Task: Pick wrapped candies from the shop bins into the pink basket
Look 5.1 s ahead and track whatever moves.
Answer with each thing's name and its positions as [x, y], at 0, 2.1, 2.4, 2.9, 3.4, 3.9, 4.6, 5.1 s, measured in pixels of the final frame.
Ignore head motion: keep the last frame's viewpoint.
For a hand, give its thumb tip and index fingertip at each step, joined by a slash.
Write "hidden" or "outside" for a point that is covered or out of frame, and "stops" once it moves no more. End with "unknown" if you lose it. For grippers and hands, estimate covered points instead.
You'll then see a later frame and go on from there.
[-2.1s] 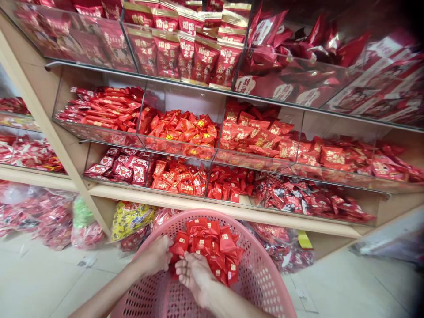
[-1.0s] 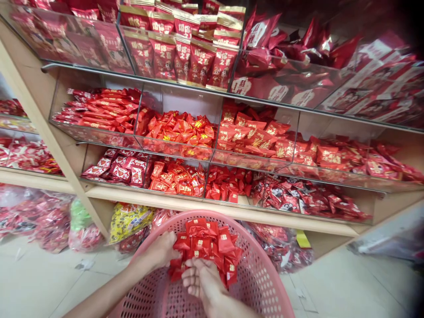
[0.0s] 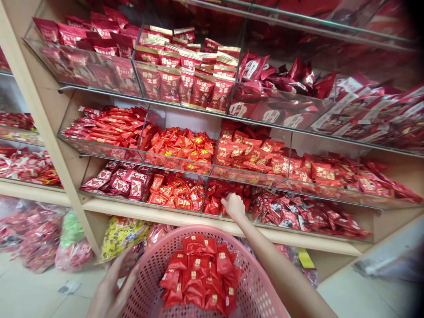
pink plastic basket: [199, 292] [199, 301] [199, 301] [199, 301] [199, 301] [198, 297] [199, 299] [200, 311]
red candy packet with gold emblem: hidden [210, 308] [223, 253] [219, 244] [218, 245] [218, 245] [218, 245] hidden
red candy packet with gold emblem: hidden hidden hidden hidden hidden hidden [237, 210] [201, 266]
right hand: [223, 199]/[224, 201] [225, 301]/[226, 310] [231, 252]/[233, 260] [225, 242]/[229, 248] [229, 235]/[236, 251] [228, 207]/[237, 205] [235, 207]/[239, 205] [206, 277]/[202, 275]

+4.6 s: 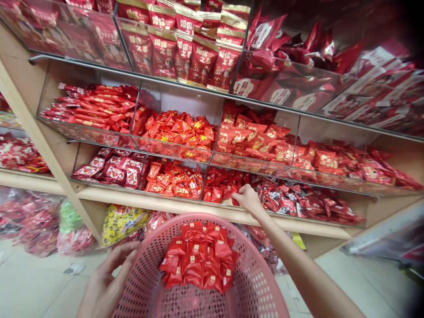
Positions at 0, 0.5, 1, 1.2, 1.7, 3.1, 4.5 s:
pink plastic basket: [197, 283] [200, 297] stops
red candy packet with gold emblem: [236, 198] [200, 253] [206, 270] [204, 273] [203, 276] [208, 290] [207, 253]
left hand: [139, 256]/[138, 248] [193, 248]/[196, 236] [198, 256]/[202, 259] [198, 254]/[197, 267] [194, 252]/[193, 264] [200, 277]/[188, 290] [208, 251]/[198, 254]
right hand: [234, 195]/[238, 193] [205, 263]/[201, 262] [219, 265]/[218, 275] [220, 267]/[221, 281] [222, 275]/[220, 294] [222, 268]/[217, 279] [219, 286]/[215, 285]

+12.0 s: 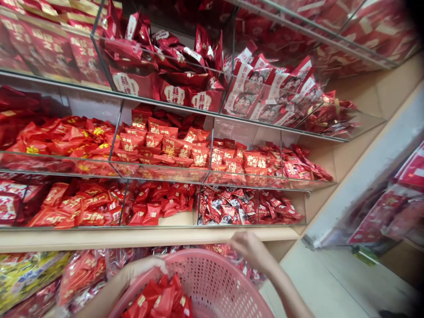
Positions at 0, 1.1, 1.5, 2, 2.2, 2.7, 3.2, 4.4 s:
pink plastic basket: [192, 296] outside outside outside outside outside outside outside
red and white candy with couple picture: hidden [187, 274] outside outside outside stops
left hand: [167, 271]/[179, 266] [167, 272]/[177, 277] [169, 275]/[178, 277] [166, 277]/[176, 274] [166, 276]/[174, 275] stops
right hand: [227, 243]/[230, 249] [229, 229]/[228, 234] [210, 301]/[211, 307] [212, 291]/[208, 297] [213, 257]/[212, 263] [233, 206]/[233, 206] [229, 202]/[229, 203] outside

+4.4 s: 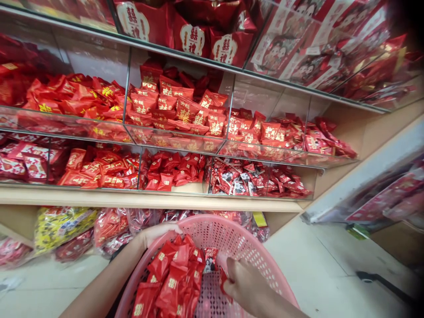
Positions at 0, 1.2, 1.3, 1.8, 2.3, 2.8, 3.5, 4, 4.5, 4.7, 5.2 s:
pink plastic basket: [207, 281] [208, 285] [208, 285] [203, 283] [196, 278] [189, 268] [192, 263] [191, 266] [192, 276] [190, 279] [191, 275]
red and white candy with couple picture: [225, 283] [225, 278] [230, 263] [208, 261] stops
red and white candy with couple picture: hidden hidden hidden hidden hidden hidden hidden hidden [228, 194] [196, 247] [187, 250]
left hand: [180, 233]/[185, 233] [182, 233]/[185, 232] [182, 233]/[186, 233] [178, 235]/[185, 231] [164, 239]/[174, 232] unknown
right hand: [233, 279]/[230, 281] [226, 287]/[229, 282] [229, 265]/[234, 269] [248, 261]/[250, 253] [255, 255]/[253, 243] [250, 252]/[244, 243] [244, 184]/[242, 182] [225, 161]/[224, 164] [237, 195]/[235, 197] [201, 232]/[203, 237] [194, 237]/[193, 240]

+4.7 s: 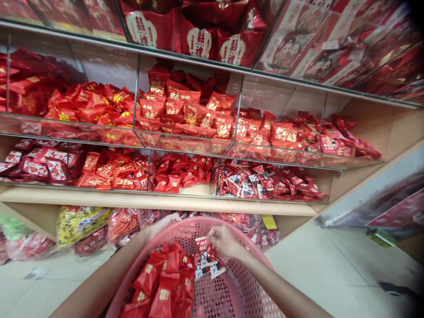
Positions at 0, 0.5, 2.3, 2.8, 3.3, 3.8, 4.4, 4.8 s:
pink plastic basket: [197, 281] [199, 277] [199, 283] [201, 284] [201, 282] [199, 271] [202, 279] [203, 285]
red and white candy with couple picture: [216, 264] [216, 264] [216, 264] [212, 245] [209, 247] [215, 260] stops
red and white candy with couple picture: [203, 250] [194, 252] [196, 256] stops
red and white candy with couple picture: hidden hidden hidden hidden hidden hidden [235, 182] [231, 205]
left hand: [181, 222]/[196, 226] [183, 221]/[194, 228] [189, 217]/[199, 227] stops
right hand: [209, 234]/[211, 240] [202, 239]/[201, 242] unknown

